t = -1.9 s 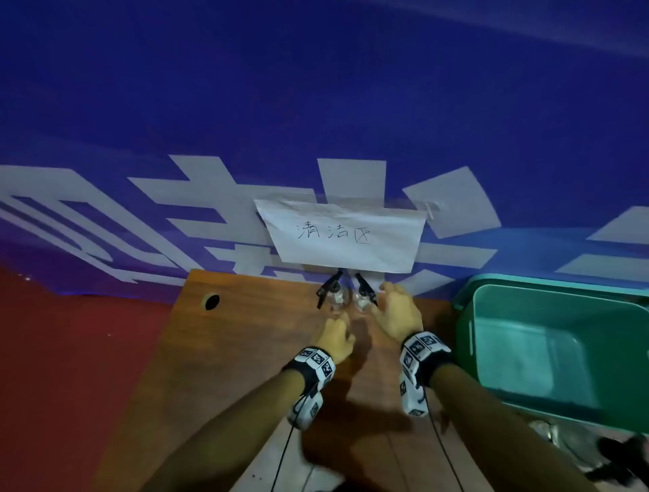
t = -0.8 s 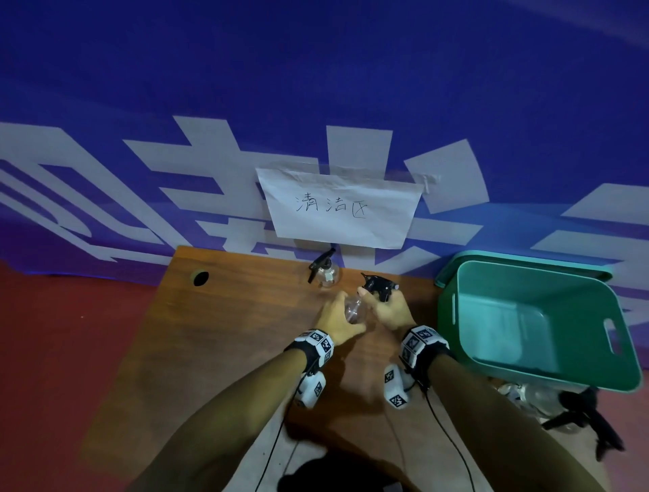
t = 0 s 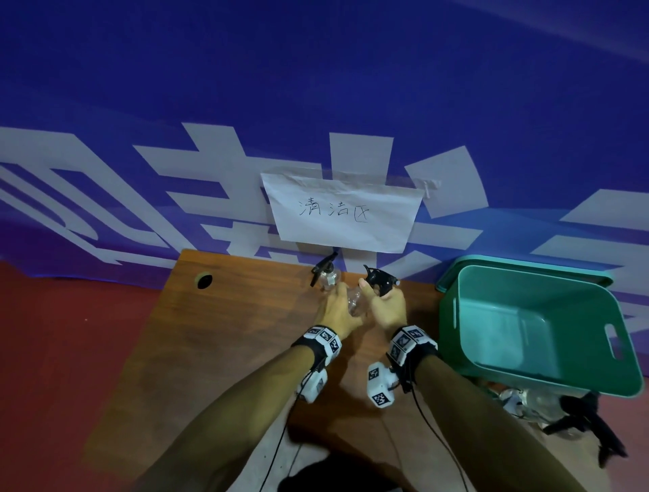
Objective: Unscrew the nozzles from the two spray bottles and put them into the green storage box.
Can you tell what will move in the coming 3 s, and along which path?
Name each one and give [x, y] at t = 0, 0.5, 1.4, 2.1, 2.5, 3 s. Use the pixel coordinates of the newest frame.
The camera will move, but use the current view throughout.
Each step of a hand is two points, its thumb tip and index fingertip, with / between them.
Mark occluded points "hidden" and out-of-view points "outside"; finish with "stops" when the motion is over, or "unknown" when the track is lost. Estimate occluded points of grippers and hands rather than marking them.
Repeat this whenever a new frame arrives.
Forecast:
small clear spray bottle with black nozzle: [364, 293] [365, 294] [362, 287] [392, 300] [403, 317] [402, 318]
left hand: [370, 316]/[349, 292] [367, 316]/[347, 284] [370, 313]/[346, 282] [349, 308]/[344, 275] [333, 280]/[322, 261] [323, 279]/[322, 269]
right hand: [361, 282]/[364, 297] [364, 279]/[366, 295] [359, 277]/[360, 288] [386, 293]/[393, 292] [400, 316]/[406, 309] [395, 321]/[402, 317]

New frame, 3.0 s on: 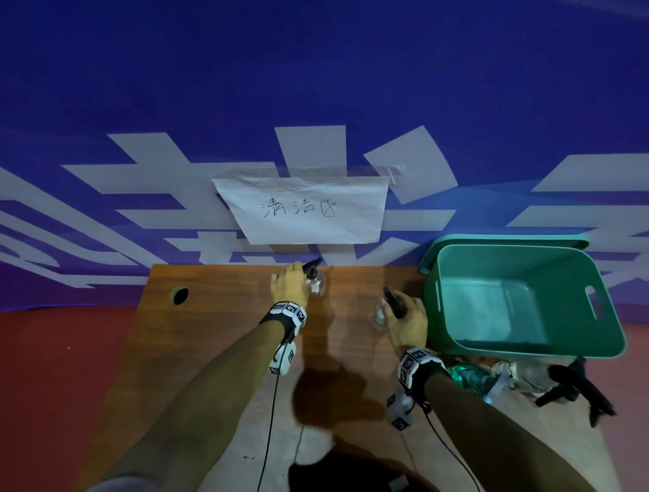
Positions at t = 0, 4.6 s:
small clear spray bottle with black nozzle: [314, 279] [388, 375]
left hand: [302, 278]/[299, 268] [383, 367]/[365, 316]
right hand: [380, 312]/[387, 307] [372, 321]/[374, 313]

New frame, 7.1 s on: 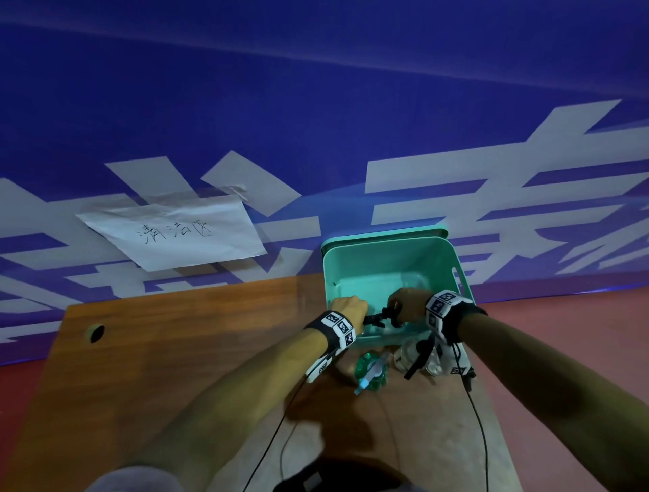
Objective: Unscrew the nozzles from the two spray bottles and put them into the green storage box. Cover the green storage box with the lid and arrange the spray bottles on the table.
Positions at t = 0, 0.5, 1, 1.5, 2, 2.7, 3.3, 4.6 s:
small clear spray bottle with black nozzle: [392, 318] [397, 319] [401, 317] [407, 319] stops
green storage box lid: [384, 234] [384, 234] [384, 234] [384, 234] [383, 235] [389, 226] [385, 218] [392, 272]
left hand: [355, 323]/[356, 319] [355, 321]/[356, 318] [357, 322]/[354, 317] [350, 276]/[343, 254] [340, 246]/[331, 239] [332, 232]/[330, 234] [318, 232]/[324, 251] [329, 292]/[318, 283]
right hand: [401, 325]/[394, 320] [403, 321]/[406, 315] [400, 324]/[406, 313] [414, 269]/[418, 258] [409, 234]/[418, 224] [412, 204]/[411, 208] [435, 192]/[424, 199] [469, 301]/[471, 313]

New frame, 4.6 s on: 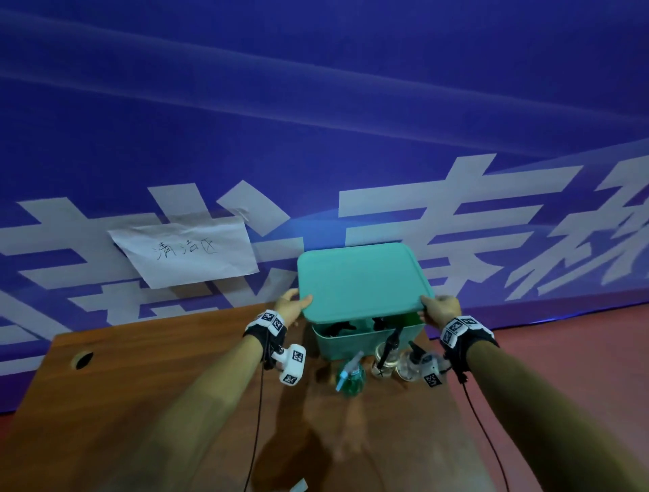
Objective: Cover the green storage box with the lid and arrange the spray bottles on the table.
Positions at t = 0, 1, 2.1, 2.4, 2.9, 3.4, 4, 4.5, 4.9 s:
green storage box lid: [363, 282] [365, 291] [365, 293] [365, 292] [365, 293] [365, 296] [367, 294] [366, 298] [364, 298]
left hand: [312, 296]/[303, 292] [325, 318]/[311, 314] [316, 324]/[308, 310] [316, 324]/[309, 310] [311, 328]/[307, 310] [313, 327]/[307, 325] [316, 325]/[309, 327] [317, 332]/[310, 333] [314, 301]/[308, 309]
right hand: [423, 299]/[426, 308] [416, 291]/[433, 295] [420, 296]/[429, 302] [421, 294]/[427, 301] [424, 299]/[428, 301] [423, 302]/[428, 302] [423, 299]/[429, 306] [416, 288]/[425, 300] [416, 290]/[426, 302]

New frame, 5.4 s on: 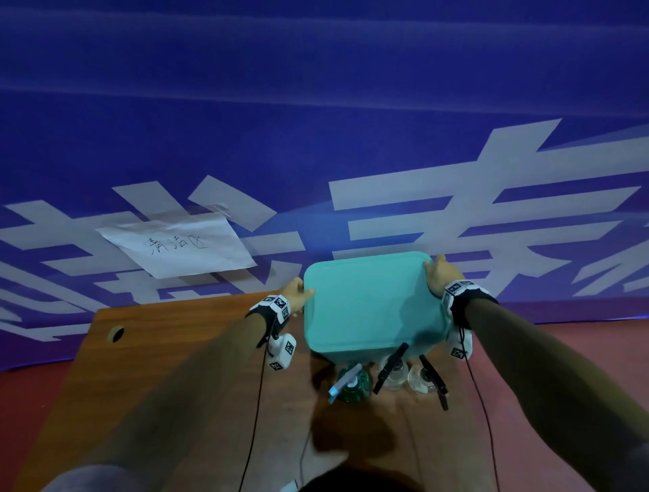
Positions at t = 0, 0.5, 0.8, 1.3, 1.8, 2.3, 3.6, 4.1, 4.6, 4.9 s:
green spray bottle with blue nozzle: [352, 385] [352, 385] [352, 385] [352, 385] [352, 385] [352, 385] [356, 385] [332, 396] [248, 380] [197, 360]
tall clear spray bottle with black nozzle: [392, 372] [392, 372] [392, 372] [392, 372] [392, 372] [392, 372] [392, 376] [379, 396] [271, 368] [240, 331]
left hand: [314, 290]/[304, 293] [316, 275]/[314, 273] [321, 269]/[322, 268] [322, 270]/[321, 271] [337, 337]/[330, 279] [336, 336]/[328, 281] [345, 384]/[344, 383] [313, 391]/[316, 385] [222, 379]/[222, 379] [175, 348]/[174, 354]
right hand: [429, 262]/[439, 268] [421, 257]/[429, 259] [415, 256]/[421, 258] [415, 256]/[421, 258] [395, 284]/[404, 254] [388, 309]/[405, 262] [398, 381]/[388, 353] [380, 388]/[369, 373] [256, 362]/[252, 349] [220, 322]/[220, 312]

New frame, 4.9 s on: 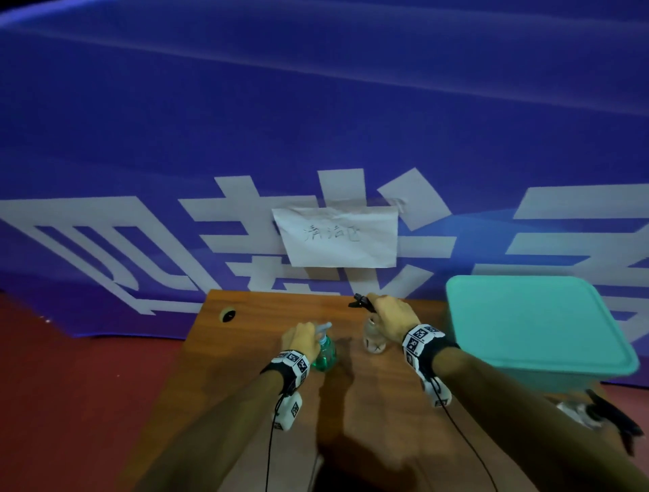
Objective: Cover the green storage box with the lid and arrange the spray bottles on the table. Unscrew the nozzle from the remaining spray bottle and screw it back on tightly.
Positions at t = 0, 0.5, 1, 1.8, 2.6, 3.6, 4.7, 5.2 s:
green spray bottle with blue nozzle: [323, 351] [319, 309] [326, 299] stops
tall clear spray bottle with black nozzle: [373, 329] [365, 304] [360, 292] stops
round clear spray bottle with black nozzle: [593, 415] [593, 415] [593, 415] [593, 415] [593, 415] [590, 418] [411, 416] [372, 339]
left hand: [318, 332]/[315, 339] [311, 289]/[310, 292] [315, 280]/[315, 282] [316, 279]/[319, 271] [404, 322]/[400, 312] [590, 432]/[576, 407] [424, 443]/[414, 420] [380, 353]/[370, 343]
right hand: [373, 314]/[371, 304] [360, 285]/[361, 279] [356, 271]/[354, 266] [356, 276]/[363, 268] [436, 317]/[446, 313] [614, 422]/[624, 423] [436, 403]/[434, 402] [387, 324]/[386, 322]

